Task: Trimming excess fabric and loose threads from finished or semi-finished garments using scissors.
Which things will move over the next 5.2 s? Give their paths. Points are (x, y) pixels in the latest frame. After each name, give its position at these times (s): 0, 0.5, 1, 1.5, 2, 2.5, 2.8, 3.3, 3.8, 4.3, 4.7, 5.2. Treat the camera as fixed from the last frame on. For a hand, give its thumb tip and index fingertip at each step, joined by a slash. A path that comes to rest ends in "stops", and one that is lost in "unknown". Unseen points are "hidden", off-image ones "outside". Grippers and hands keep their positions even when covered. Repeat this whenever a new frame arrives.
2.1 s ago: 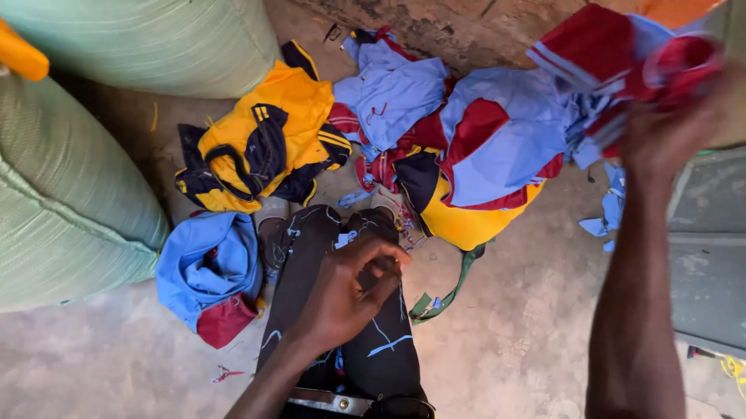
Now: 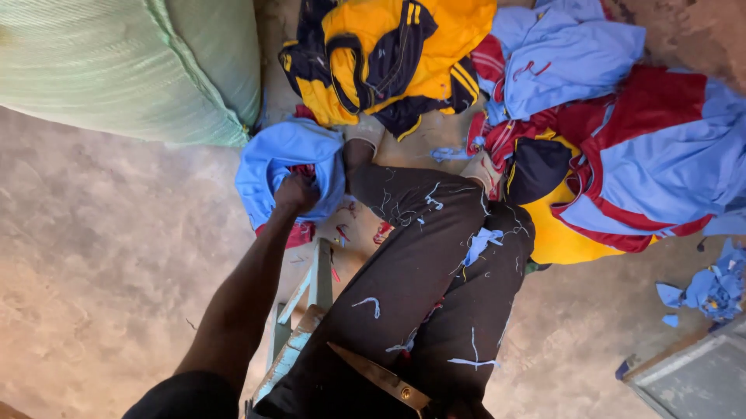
large black-handled scissors: (399, 390) outside outside outside outside outside (641, 340) outside outside outside stops
light blue garment with maroon trim: (297, 169) (311, 395) hidden outside outside outside outside outside outside outside outside outside
left hand: (319, 190)/(309, 186) (287, 251)/(285, 249) unknown

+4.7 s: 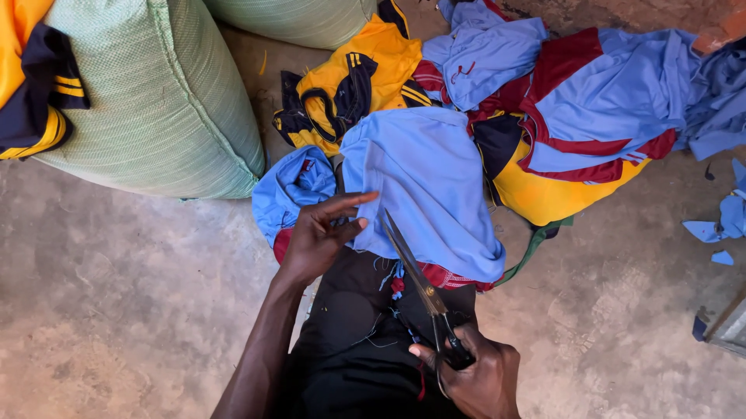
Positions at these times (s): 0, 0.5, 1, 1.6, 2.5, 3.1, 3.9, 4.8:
large black-handled scissors: (430, 298) (429, 299) (426, 294) (431, 289) (433, 273) (430, 267) (425, 263) (425, 226)
left hand: (366, 221)/(371, 195) (380, 232)/(378, 193) (390, 238)/(382, 186) (400, 232)/(398, 190) (414, 243)/(395, 175) (399, 215)/(390, 168) (389, 203)/(382, 161) (397, 178)/(377, 116)
right hand: (415, 347)/(462, 358) (414, 348)/(455, 353) (414, 344)/(457, 353) (419, 334)/(459, 350) (414, 324)/(462, 338) (411, 315)/(458, 325) (410, 309)/(452, 320) (405, 267)/(452, 291)

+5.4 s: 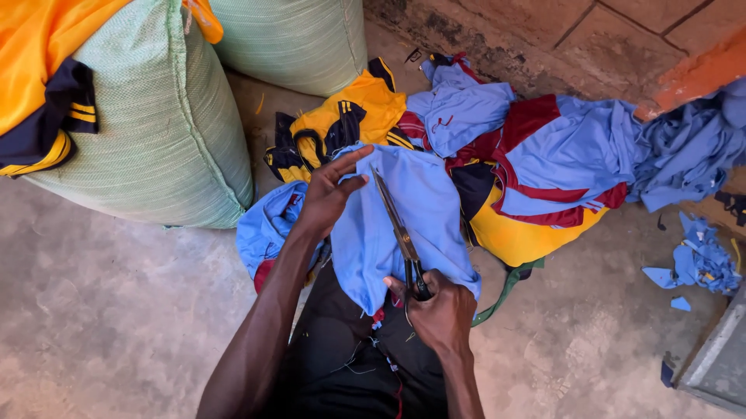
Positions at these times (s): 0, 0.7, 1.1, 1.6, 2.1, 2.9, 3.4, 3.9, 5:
large black-handled scissors: (404, 239) (405, 225) (408, 223) (406, 221) (415, 223) (414, 229) (418, 231) (427, 230) (417, 251)
left hand: (372, 180)/(372, 147) (382, 188)/(365, 129) (375, 163)/(376, 134) (382, 178)/(367, 123) (375, 161)/(374, 136) (366, 171)/(357, 141) (376, 181)/(364, 143) (374, 180)/(365, 145) (371, 173)/(365, 152)
right hand: (387, 280)/(432, 304) (383, 268)/(432, 288) (389, 267)/(431, 283) (387, 263)/(429, 283) (400, 266)/(438, 279) (402, 272)/(440, 274) (404, 275)/(441, 278) (413, 272)/(445, 290) (427, 311)/(441, 292)

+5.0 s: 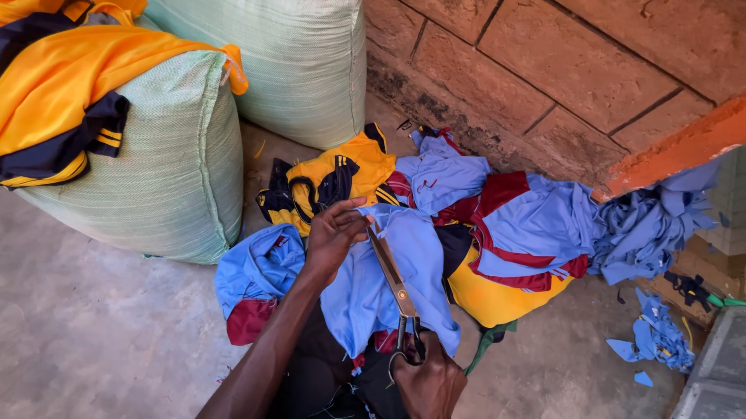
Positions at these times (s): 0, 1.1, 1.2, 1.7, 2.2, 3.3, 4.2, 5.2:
large black-handled scissors: (401, 296) (407, 294) (405, 293) (425, 302) (412, 313) (411, 335) (437, 330) (408, 323)
light blue garment with maroon trim: (385, 277) (386, 280) (386, 279) (387, 278) (387, 277) (395, 273) (410, 251) (404, 262)
left hand: (368, 218)/(365, 200) (373, 231)/(372, 232) (373, 232)/(372, 232) (371, 231)/(372, 214) (368, 230)/(360, 213) (360, 284)/(358, 246) (403, 249)/(414, 163) (395, 267)/(394, 219)
right hand: (407, 355)/(421, 337) (417, 351)/(428, 336) (417, 352)/(425, 338) (416, 343)/(428, 353) (412, 359)/(421, 360) (394, 376)/(424, 395) (406, 367)/(431, 388) (386, 364)/(415, 380)

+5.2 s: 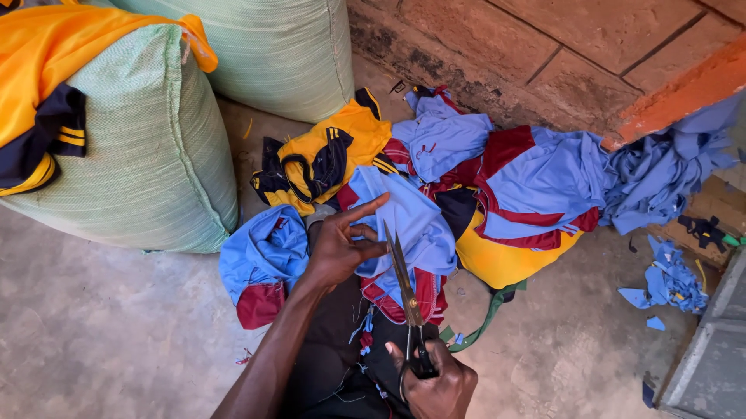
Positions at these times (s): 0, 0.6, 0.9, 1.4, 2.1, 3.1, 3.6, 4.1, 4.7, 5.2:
large black-handled scissors: (410, 304) (417, 284) (416, 278) (418, 276) (420, 275) (420, 275) (421, 277) (420, 280) (428, 284) (421, 307)
left hand: (391, 249)/(385, 197) (399, 242)/(402, 186) (396, 216)/(397, 174) (402, 226)/(399, 172) (408, 230)/(405, 180) (401, 227)/(397, 178) (407, 244)/(401, 184) (400, 240)/(394, 179) (407, 196)/(412, 156) (403, 264)/(399, 202)
right hand: (391, 347)/(422, 362) (397, 326)/(428, 348) (392, 320)/(431, 340) (393, 319)/(431, 341) (396, 317)/(427, 340) (398, 319)/(433, 342) (400, 319)/(430, 338) (400, 322)/(433, 340) (402, 326)/(436, 352) (398, 351)/(435, 375)

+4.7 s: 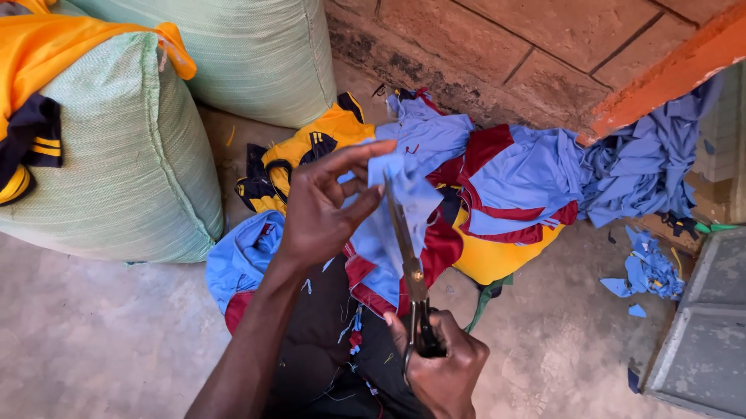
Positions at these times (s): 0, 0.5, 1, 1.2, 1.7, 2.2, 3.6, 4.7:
large black-handled scissors: (414, 275) (409, 300) (402, 301) (403, 299) (406, 294) (405, 301) (407, 299) (414, 296)
light blue garment with maroon trim: (396, 233) (379, 230) (382, 235) stops
left hand: (388, 188)/(391, 150) (389, 258)/(383, 197) (382, 248)/(373, 196) (385, 254)/(373, 198) (392, 259)/(378, 207) (366, 221)/(366, 214) (373, 233)/(369, 218) (373, 234)/(370, 211)
right hand: (390, 318)/(424, 340) (388, 343)/(425, 365) (379, 344)/(417, 359) (384, 343)/(418, 357) (388, 337)/(420, 350) (384, 344)/(421, 355) (387, 342)/(423, 346) (396, 337)/(426, 360)

